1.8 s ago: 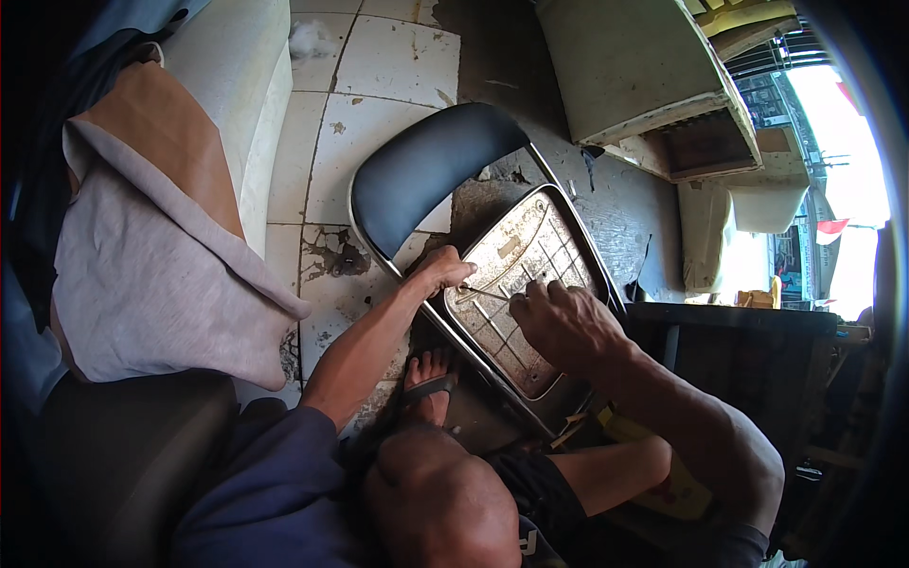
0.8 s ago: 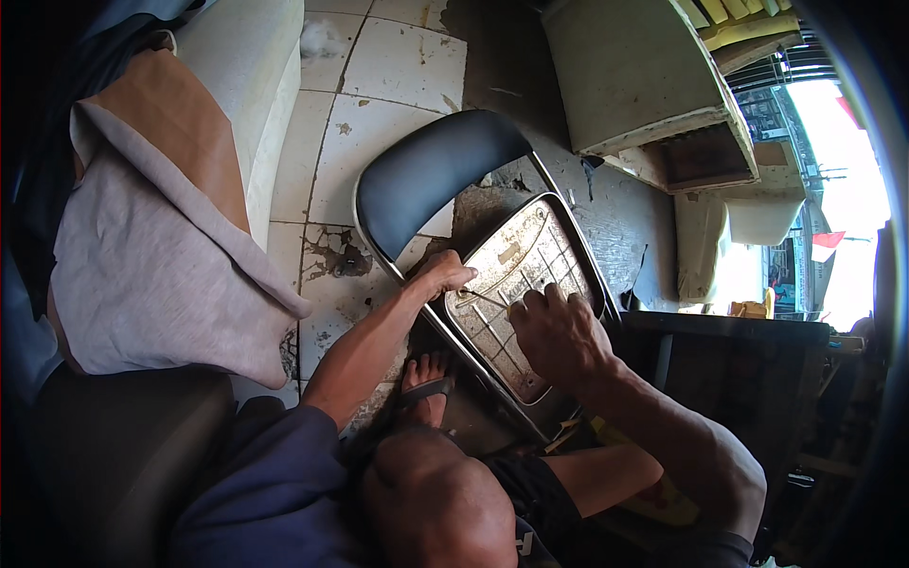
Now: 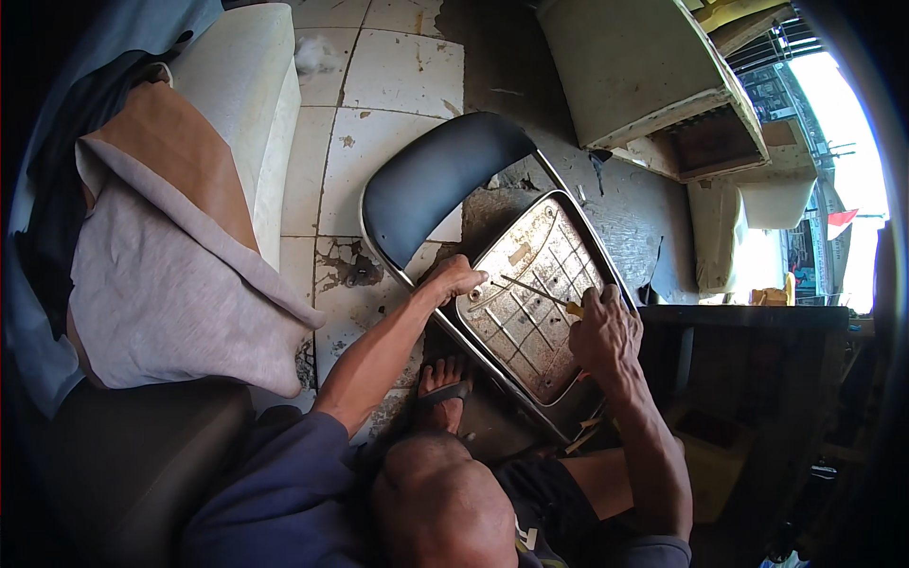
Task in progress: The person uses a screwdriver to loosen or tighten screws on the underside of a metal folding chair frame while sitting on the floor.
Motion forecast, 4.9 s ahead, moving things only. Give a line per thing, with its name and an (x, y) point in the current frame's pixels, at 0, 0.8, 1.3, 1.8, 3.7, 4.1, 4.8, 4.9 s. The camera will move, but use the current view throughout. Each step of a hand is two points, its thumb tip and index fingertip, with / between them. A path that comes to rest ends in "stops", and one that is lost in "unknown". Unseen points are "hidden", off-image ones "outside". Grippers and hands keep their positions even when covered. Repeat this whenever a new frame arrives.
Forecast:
yellow-handled screwdriver: (560, 301) (556, 309) (494, 296) (513, 312) (475, 286) (478, 288) (489, 287) (510, 301)
left hand: (487, 275)/(465, 279) (459, 275)/(443, 270) (465, 280)/(454, 275) (467, 281)/(451, 274) (471, 282)/(458, 276) (482, 280)/(458, 278) (474, 282)/(456, 275) (474, 282)/(454, 275)
right hand: (576, 317)/(584, 304) (546, 318)/(552, 321) (490, 309)/(494, 310) (501, 324)/(507, 320) (471, 303)/(476, 296) (472, 305)/(478, 298) (481, 308)/(490, 293) (501, 323)/(512, 301)

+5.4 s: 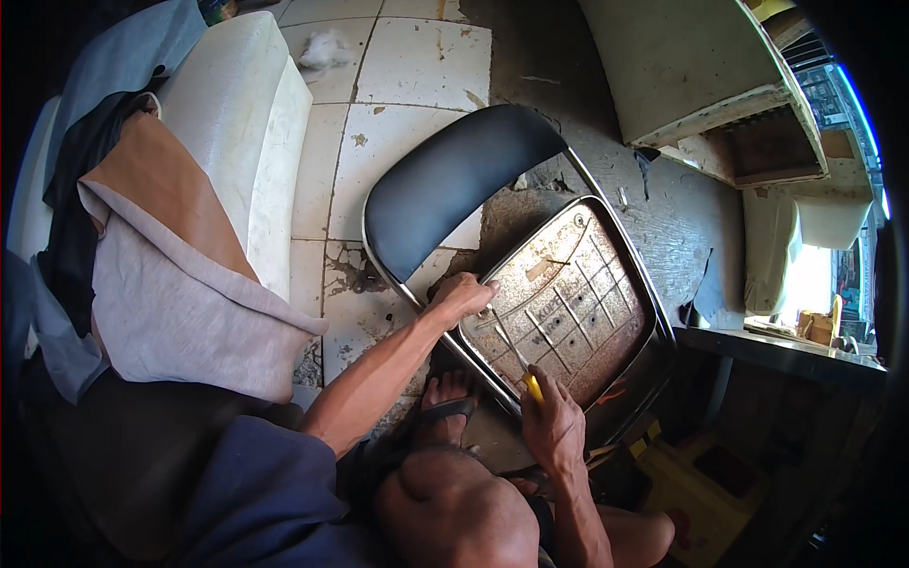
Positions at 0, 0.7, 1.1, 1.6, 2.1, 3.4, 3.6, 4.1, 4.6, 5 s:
yellow-handled screwdriver: (524, 368) (518, 359) (518, 359) (520, 362) (524, 355) (507, 351) (501, 351) (500, 315) (541, 333) (499, 300)
left hand: (497, 284)/(469, 280) (500, 288)/(475, 292) (501, 287)/(475, 291) (499, 286)/(474, 291) (501, 288)/(476, 288) (507, 287)/(486, 300) (506, 288)/(485, 303) (512, 288)/(491, 300) (503, 288)/(482, 303) (500, 285)/(479, 297)
right hand: (531, 396)/(537, 368) (525, 388)/(527, 363) (527, 388)/(528, 363) (527, 389)/(528, 366) (538, 370)/(536, 350) (512, 361)/(517, 356) (515, 370)/(517, 354) (510, 320)/(520, 328) (535, 359)/(551, 353) (491, 322)/(501, 316)

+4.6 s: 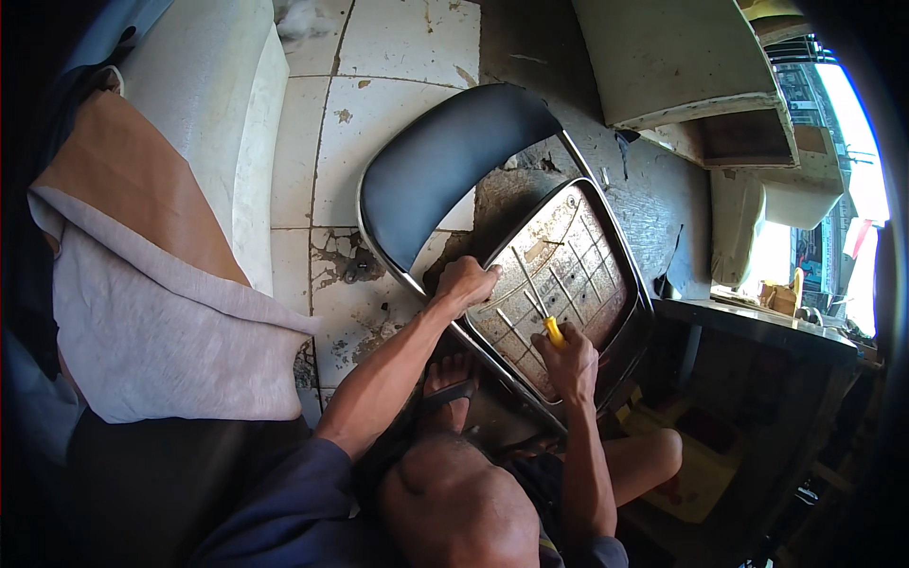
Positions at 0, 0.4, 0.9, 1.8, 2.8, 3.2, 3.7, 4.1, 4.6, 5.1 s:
yellow-handled screwdriver: (545, 312) (499, 281) (497, 279) (500, 274) (497, 269) (515, 278) (526, 353) (525, 352) (512, 313) (536, 322)
right hand: (542, 338)/(555, 331) (492, 303)/(500, 297) (490, 302)/(499, 291) (490, 298)/(498, 292) (491, 297)/(499, 292) (493, 294)/(500, 298) (532, 375)/(541, 350) (530, 377)/(538, 352) (529, 345)/(526, 328) (537, 335)/(543, 332)

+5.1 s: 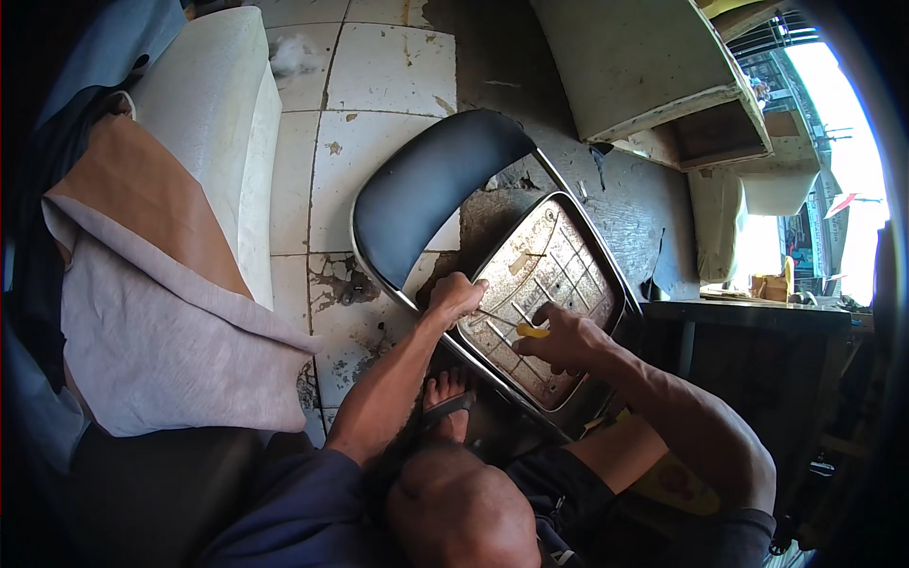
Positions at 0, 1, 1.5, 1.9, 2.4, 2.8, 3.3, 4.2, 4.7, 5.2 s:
yellow-handled screwdriver: (518, 328) (503, 324) (511, 322) (496, 322) (512, 318) (502, 319) (509, 324) (557, 320) (532, 250) (549, 256)
metal folding chair: (531, 284) (531, 285) (527, 282) (520, 285) (524, 282) (526, 285) (526, 284) (518, 284) (517, 287) (513, 290)
left hand: (475, 282)/(455, 296) (486, 283)/(466, 295) (482, 281)/(462, 292) (481, 282)/(460, 297) (482, 279)/(461, 294) (483, 281)/(465, 294) (481, 278)/(462, 291) (465, 281)/(445, 285) (514, 226)/(505, 228) (521, 218)/(513, 216)
right hand: (521, 339)/(527, 337) (523, 345)/(530, 335) (526, 331)/(524, 313) (516, 341)/(518, 340) (525, 324)/(528, 320) (523, 342)/(521, 339) (517, 338)/(513, 311) (574, 338)/(569, 324) (535, 268)/(538, 258) (545, 274)/(550, 278)

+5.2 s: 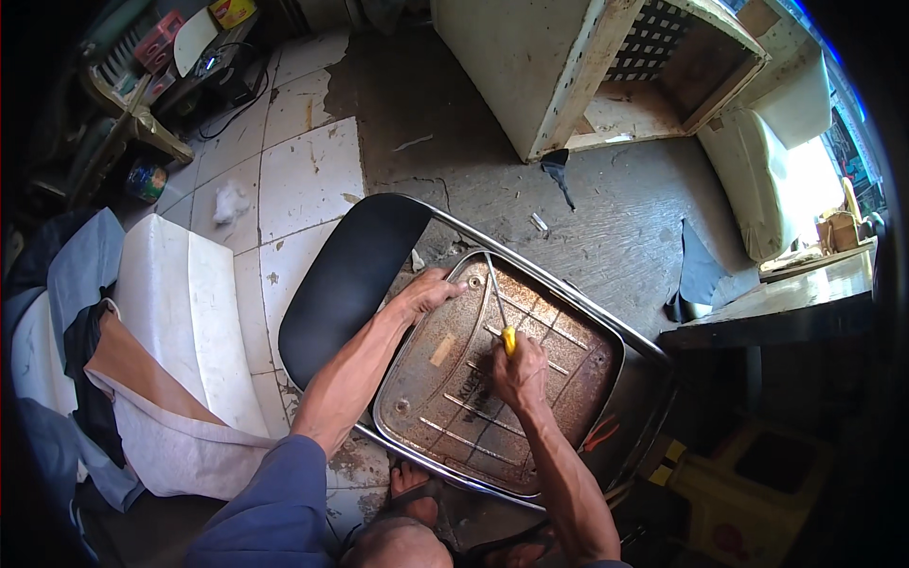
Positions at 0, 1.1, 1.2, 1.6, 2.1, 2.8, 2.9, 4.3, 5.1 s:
yellow-handled screwdriver: (506, 324) (627, 421) (631, 423) (522, 425) (493, 422) (627, 431) (629, 431) (580, 462) (580, 462)
metal folding chair: (480, 366) (478, 362) (479, 363) (478, 360) (483, 349) (486, 355) (487, 355) (482, 355) (527, 372)
left hand: (469, 286)/(469, 283) (436, 318)/(442, 314) (429, 314)/(440, 312) (412, 312)/(429, 310) (395, 341)/(407, 346) (397, 330)/(410, 335) (396, 331)/(409, 335) (375, 333)/(386, 336) (650, 457)/(665, 440)
right hand: (503, 347)/(512, 348) (607, 419)/(607, 415) (610, 422)/(609, 417) (519, 426)/(526, 410) (502, 421)/(513, 416) (607, 413)/(598, 410) (606, 412)/(597, 408) (632, 445)/(638, 435) (631, 496)/(639, 490)

